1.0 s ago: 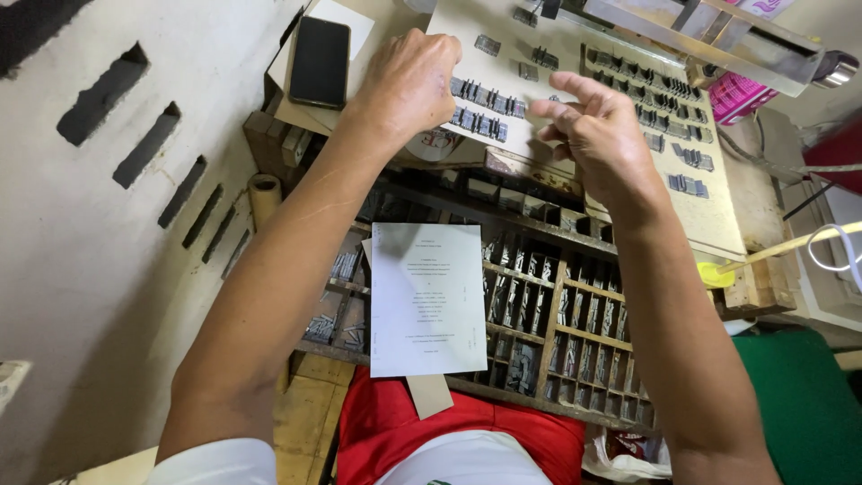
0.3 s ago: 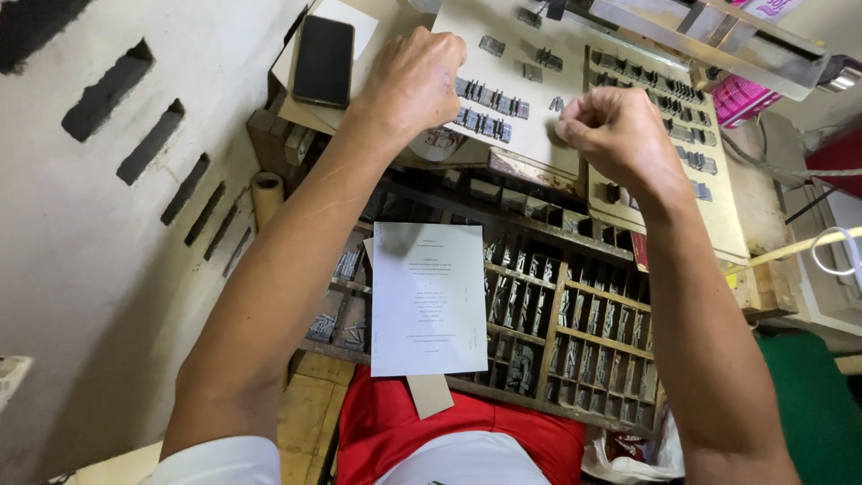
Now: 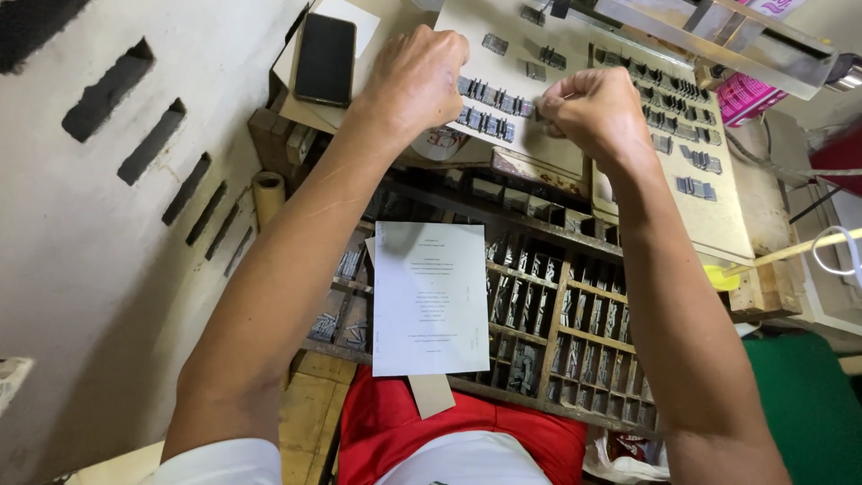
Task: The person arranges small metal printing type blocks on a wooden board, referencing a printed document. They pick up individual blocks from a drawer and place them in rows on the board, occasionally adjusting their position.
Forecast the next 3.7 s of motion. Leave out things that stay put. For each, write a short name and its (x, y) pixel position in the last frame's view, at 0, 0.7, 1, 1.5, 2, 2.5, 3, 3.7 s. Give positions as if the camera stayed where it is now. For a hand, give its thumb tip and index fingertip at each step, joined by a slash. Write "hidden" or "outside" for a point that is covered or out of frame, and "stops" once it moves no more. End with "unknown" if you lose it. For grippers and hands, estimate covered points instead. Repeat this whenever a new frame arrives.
small metal type piece: (561, 102) (561, 102) (561, 102) (558, 103) (553, 104) (540, 111) stops
left hand: (433, 86)/(447, 88) (430, 86)/(442, 94) (428, 86)/(443, 94) (430, 86)/(441, 92) (433, 84)/(441, 93) (434, 86)/(446, 87) (427, 81)/(458, 69) (426, 88)/(455, 75)
right hand: (540, 103)/(538, 110) (583, 94)/(574, 95) (585, 105)/(573, 113) (558, 99)/(556, 103) (553, 114)/(553, 97) (548, 112)/(546, 93) (553, 123)/(544, 83) (542, 123)/(535, 82)

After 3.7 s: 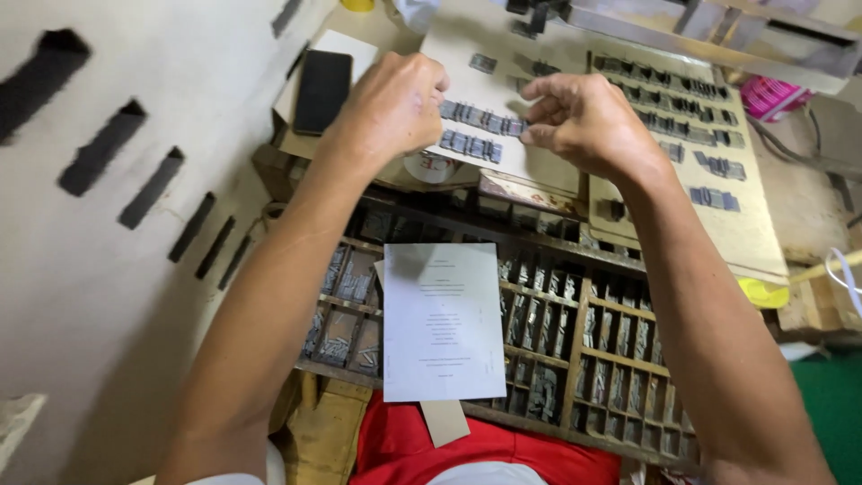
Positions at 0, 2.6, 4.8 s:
small metal type piece: (521, 128) hidden (505, 138)
left hand: (410, 116)/(440, 100) (316, 250)/(322, 250) (292, 319)/(273, 317)
right hand: (528, 142)/(520, 101) (559, 393)/(543, 366) unknown

